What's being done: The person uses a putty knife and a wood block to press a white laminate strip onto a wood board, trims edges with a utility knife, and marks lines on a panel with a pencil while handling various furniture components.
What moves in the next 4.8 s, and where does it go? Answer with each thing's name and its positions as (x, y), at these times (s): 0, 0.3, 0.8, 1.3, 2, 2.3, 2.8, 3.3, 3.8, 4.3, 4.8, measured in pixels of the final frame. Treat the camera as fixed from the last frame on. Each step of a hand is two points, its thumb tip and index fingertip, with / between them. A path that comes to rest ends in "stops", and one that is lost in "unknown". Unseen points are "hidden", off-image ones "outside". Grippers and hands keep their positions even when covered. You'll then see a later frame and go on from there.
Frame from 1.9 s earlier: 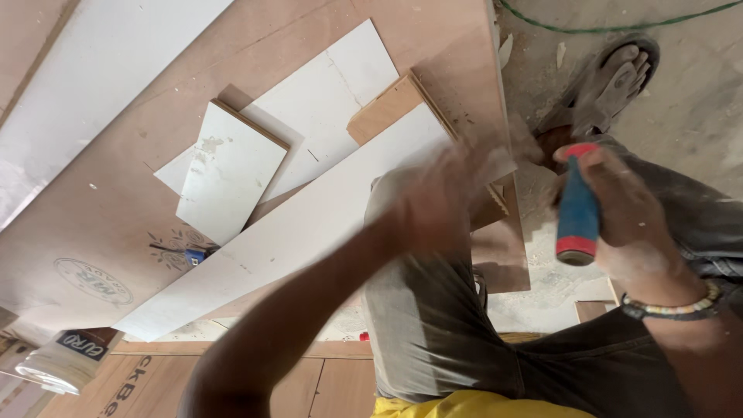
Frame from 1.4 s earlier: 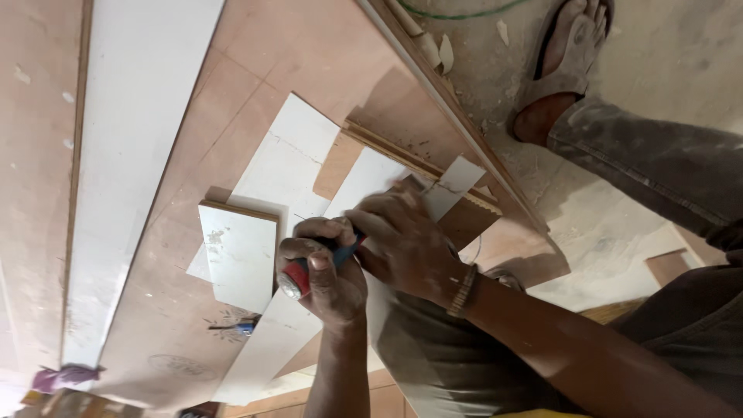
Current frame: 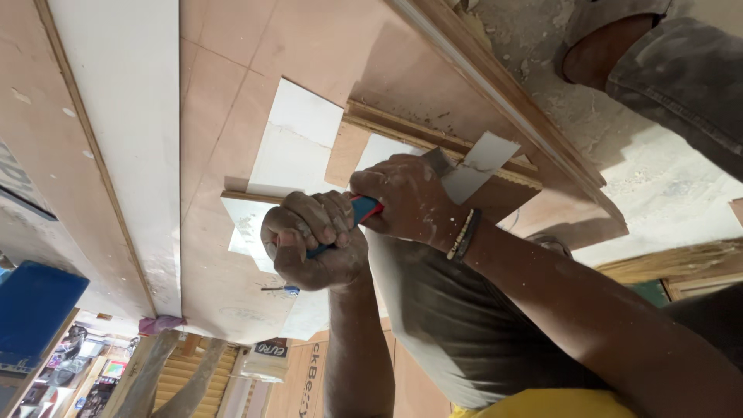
chisel with blue and red handle: (365, 208) (367, 202) (372, 208) (374, 201) (380, 217) (381, 196) hidden hidden hidden hidden (344, 177)
left hand: (287, 231)/(304, 248) (292, 219)/(309, 230) (303, 233)/(316, 243) (304, 216)/(318, 227) (313, 244)/(325, 255) (324, 207)/(334, 217) (375, 156)/(390, 148) (383, 133)/(391, 122) (378, 132)/(382, 116) (381, 127)/(379, 107) (332, 152)/(340, 143)
right hand: (351, 212)/(363, 193) (352, 206)/(366, 188) (352, 212)/(370, 195) (353, 207)/(375, 191) (357, 220)/(382, 201) (375, 203)/(378, 175) (227, 308)/(110, 268) (251, 242)/(161, 181) (240, 262)/(138, 201) (233, 281)/(147, 196) unknown

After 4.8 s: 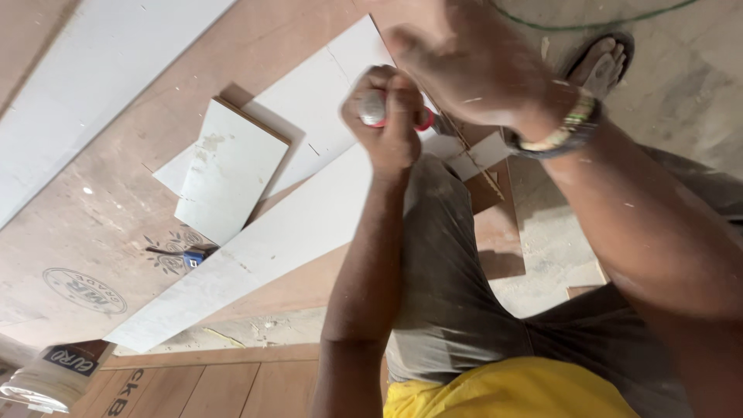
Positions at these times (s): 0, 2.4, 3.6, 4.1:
chisel with blue and red handle: (401, 114) hidden (545, 198) (540, 189)
left hand: (408, 86)/(413, 84) (495, 82)/(487, 87) (673, 265)/(670, 222) (687, 231)/(673, 203)

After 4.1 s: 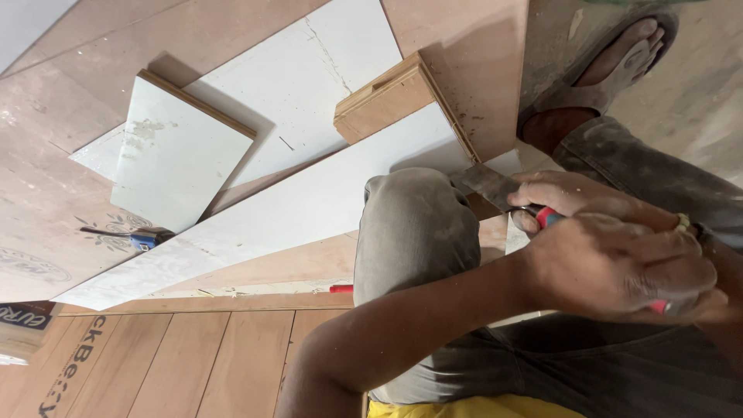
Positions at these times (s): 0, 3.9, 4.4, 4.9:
chisel with blue and red handle: (548, 217) (485, 67) (456, 55) (459, 94)
left hand: (703, 305)/(694, 268) (532, 65)/(515, 74) (503, 43)/(493, 65) (507, 80)/(490, 103)

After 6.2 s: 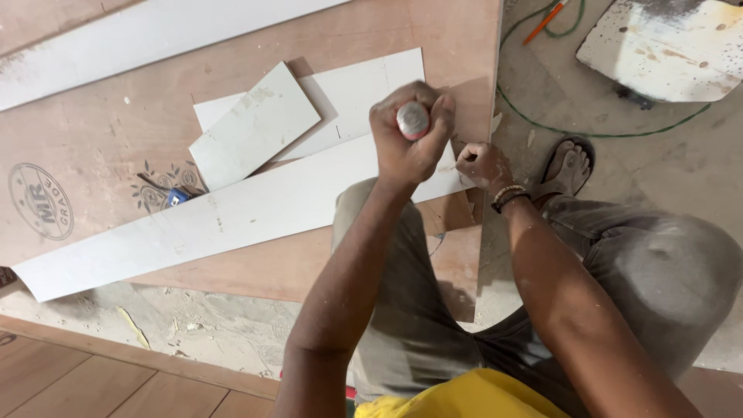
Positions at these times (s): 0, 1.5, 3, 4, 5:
chisel with blue and red handle: (413, 121) (523, 225) (514, 231) (496, 233) (538, 209)
left hand: (446, 102)/(433, 126) (455, 199)/(439, 118) (462, 200)/(449, 115) (462, 198)/(440, 115) (466, 197)/(440, 118)
right hand: (453, 161)/(456, 161) (503, 204)/(498, 205) (496, 215)/(490, 202) (480, 212)/(486, 201) (517, 189)/(517, 187)

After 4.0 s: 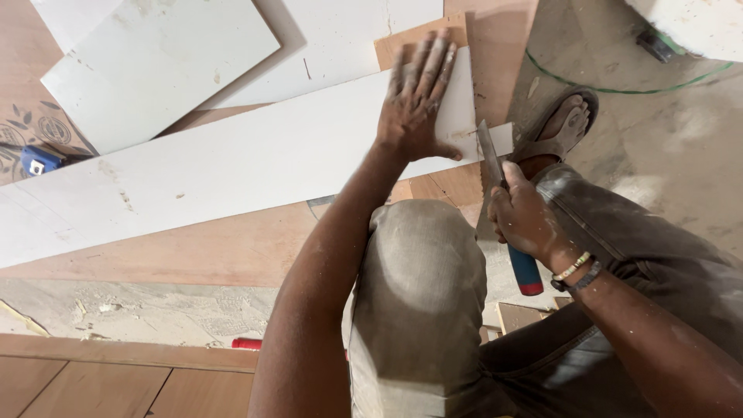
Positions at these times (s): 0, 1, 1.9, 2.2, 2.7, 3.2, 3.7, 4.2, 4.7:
chisel with blue and red handle: (507, 211) (558, 185) (499, 179) (490, 178) (492, 177) (488, 183) stops
left hand: (461, 164)/(443, 50) (465, 162)/(443, 55) (461, 165)/(432, 57) stops
right hand: (492, 188)/(493, 170) (535, 160)/(533, 156) (487, 166)/(490, 130) (479, 159)/(483, 127) (484, 161)/(489, 134) (480, 165)/(483, 128) (476, 158)/(485, 130) (473, 153)/(480, 121) (475, 157)/(482, 123)

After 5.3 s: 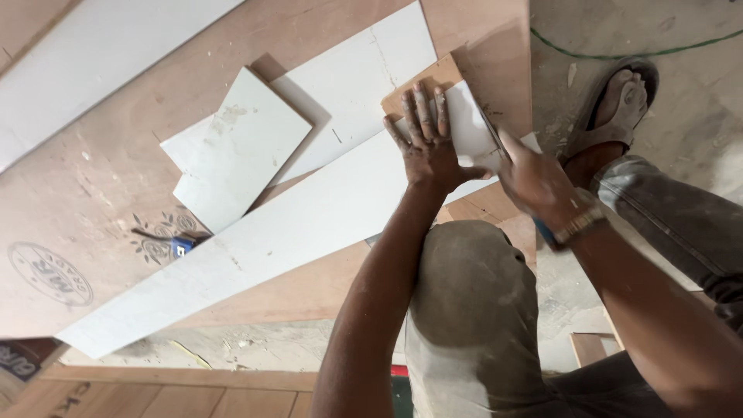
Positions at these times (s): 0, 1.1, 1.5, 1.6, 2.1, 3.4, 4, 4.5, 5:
chisel with blue and red handle: (519, 176) (510, 128) (664, 160) (654, 137) (617, 95) (587, 46) outside outside outside
long white laminate strip: (284, 235) (284, 235) (284, 235) (284, 235) (284, 235) (284, 235) (284, 235) (284, 235) (277, 211)
left hand: (492, 178)/(437, 93) (486, 177)/(433, 91) (486, 172)/(434, 83) (485, 171)/(433, 82) (493, 178)/(441, 84) (494, 178)/(443, 86) (515, 174)/(477, 83) (505, 151)/(461, 60) (457, 126)/(398, 172)
right hand: (502, 161)/(504, 124) (497, 111)/(501, 91) (632, 134)/(631, 148) (617, 141)/(613, 131) (586, 133)/(570, 109) (560, 74)/(553, 63) outside outside outside

